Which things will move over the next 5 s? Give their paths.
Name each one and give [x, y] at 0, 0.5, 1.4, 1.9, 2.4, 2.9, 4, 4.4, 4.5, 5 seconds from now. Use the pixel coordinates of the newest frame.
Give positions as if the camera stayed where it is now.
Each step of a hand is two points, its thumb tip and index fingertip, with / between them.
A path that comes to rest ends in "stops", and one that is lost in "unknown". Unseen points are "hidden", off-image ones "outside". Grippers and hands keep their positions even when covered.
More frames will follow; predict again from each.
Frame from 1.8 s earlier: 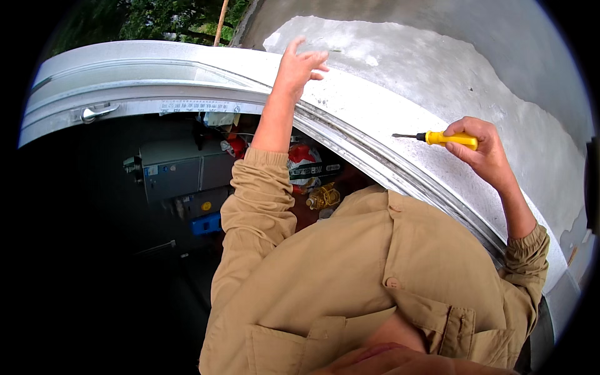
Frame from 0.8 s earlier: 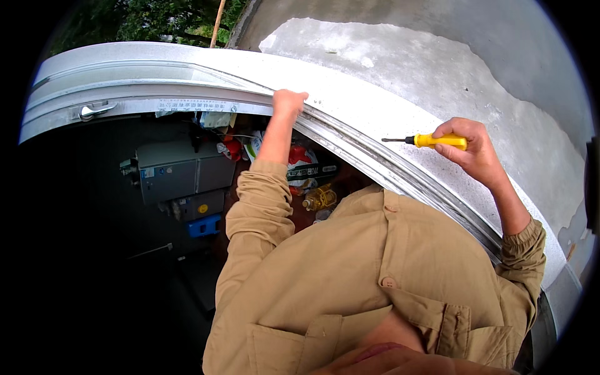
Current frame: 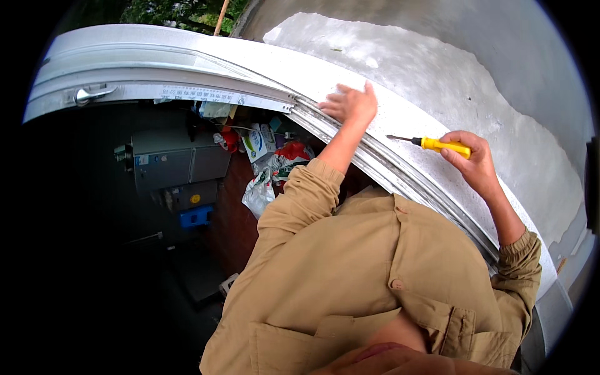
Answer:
yellow-handled screwdriver: [429, 143] [432, 145] [435, 148] [423, 93] [415, 103] [413, 103] [415, 103] [375, 105] [349, 100] [324, 97]
left hand: [374, 83]/[341, 82] [321, 109]/[313, 106] [328, 76]/[325, 80] [318, 80]/[321, 87] [327, 111]/[315, 106] [316, 79]/[312, 82] [320, 105]/[312, 102] [300, 85]/[297, 87] [303, 104]/[298, 109] [310, 115]/[312, 110]
right hand: [442, 152]/[443, 142] [444, 153]/[446, 145] [448, 157]/[449, 147] [435, 111]/[432, 97] [432, 117]/[430, 102] [431, 119]/[428, 104] [431, 117]/[428, 104] [395, 114]/[390, 102] [368, 104]/[363, 93] [336, 100]/[336, 100]

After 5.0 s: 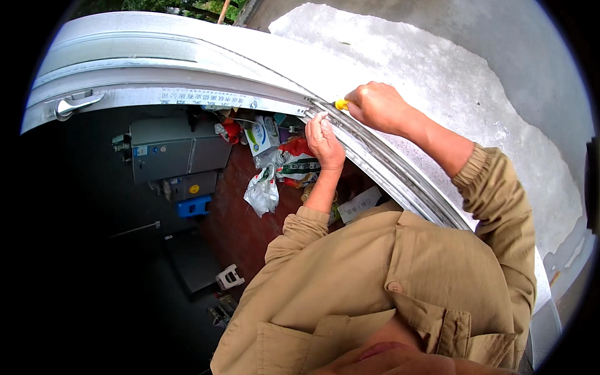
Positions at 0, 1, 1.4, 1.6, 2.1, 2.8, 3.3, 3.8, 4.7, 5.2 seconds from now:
yellow-handled screwdriver: [341, 104] [327, 89] [329, 100] [307, 88] [293, 81] [278, 73] [332, 104] [345, 115] stops
right hand: [354, 109]/[354, 108] [339, 89]/[338, 88] [340, 98]/[344, 97] [318, 91]/[320, 89] [325, 89]/[324, 90] [281, 67]/[284, 69] [338, 93]/[341, 93] [353, 111]/[352, 110] [355, 122]/[350, 117] [353, 118]/[350, 111]

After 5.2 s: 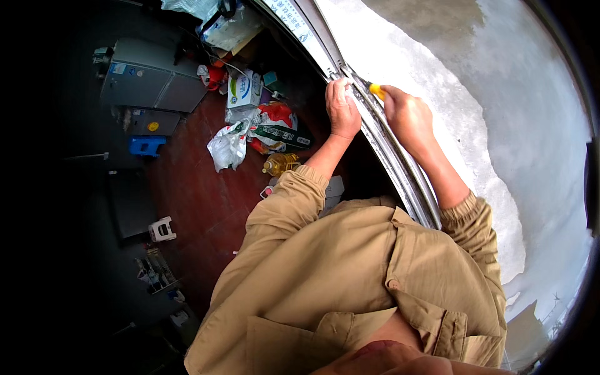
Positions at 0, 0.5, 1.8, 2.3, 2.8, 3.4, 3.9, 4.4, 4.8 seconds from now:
yellow-handled screwdriver: [375, 89] [379, 96] [376, 101] [365, 95] [359, 88] [358, 91] [361, 96] [368, 108] [372, 115]
left hand: [348, 92]/[352, 82] [348, 92]/[351, 81] [344, 91]/[340, 74] [345, 92]/[336, 72] [345, 94]/[332, 72] [339, 94]/[323, 76] stops
right hand: [387, 98]/[384, 91] [393, 106]/[389, 98] [391, 111]/[387, 101] [376, 106]/[376, 99] [370, 99]/[367, 89] [372, 104]/[367, 91] [372, 110]/[368, 96] [374, 116]/[370, 106] [381, 128]/[378, 116]

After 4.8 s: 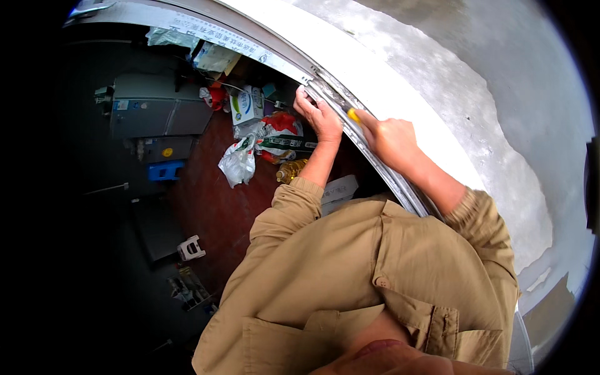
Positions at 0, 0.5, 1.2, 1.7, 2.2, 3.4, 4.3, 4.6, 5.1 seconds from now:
yellow-handled screwdriver: [353, 114] [361, 116] [335, 106] [329, 104] [341, 111] [417, 104] [444, 128] stops
left hand: [320, 100]/[301, 87] [319, 98]/[301, 86] [316, 99]/[300, 87] [316, 99]/[301, 88] [315, 105]/[302, 92] [312, 94]/[308, 94] [338, 105]/[324, 93] [337, 102]/[324, 91] [327, 90]/[323, 89]
right hand: [365, 126]/[360, 115] [368, 121]/[364, 112] [347, 116]/[342, 105] [340, 106]/[334, 103] [356, 114]/[355, 132] [438, 110]/[423, 120] [458, 135]/[449, 145] [456, 134]/[445, 141] [456, 134]/[444, 138]

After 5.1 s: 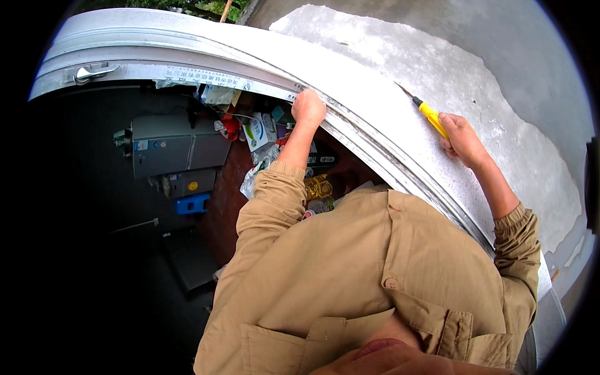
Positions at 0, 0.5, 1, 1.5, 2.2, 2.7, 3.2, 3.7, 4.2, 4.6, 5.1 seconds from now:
left hand: [317, 103]/[314, 103] [349, 45]/[343, 43] [319, 86]/[312, 89] [321, 103]/[316, 101] [356, 27]/[354, 27] [326, 111]/[312, 101] [316, 102]/[306, 96] outside [321, 111]/[309, 105] [327, 109]/[322, 108] [390, 34]/[369, 17]

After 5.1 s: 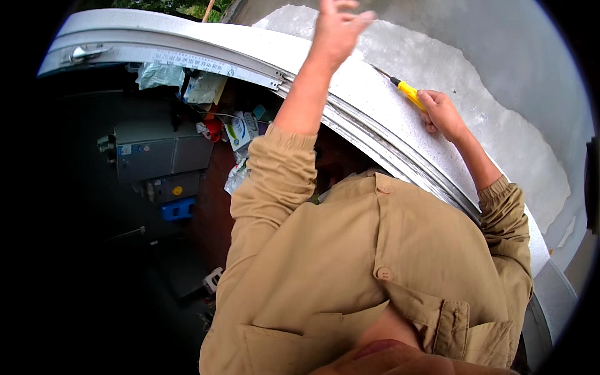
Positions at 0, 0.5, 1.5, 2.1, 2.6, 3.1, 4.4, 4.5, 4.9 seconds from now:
left hand: [364, 17]/[344, 3] [297, 76]/[296, 78] [324, 97]/[317, 96] [313, 95]/[302, 95] [335, 21]/[329, 12] [316, 96]/[302, 89] [333, 12]/[340, 19] [316, 40]/[320, 48] [317, 98]/[302, 90]

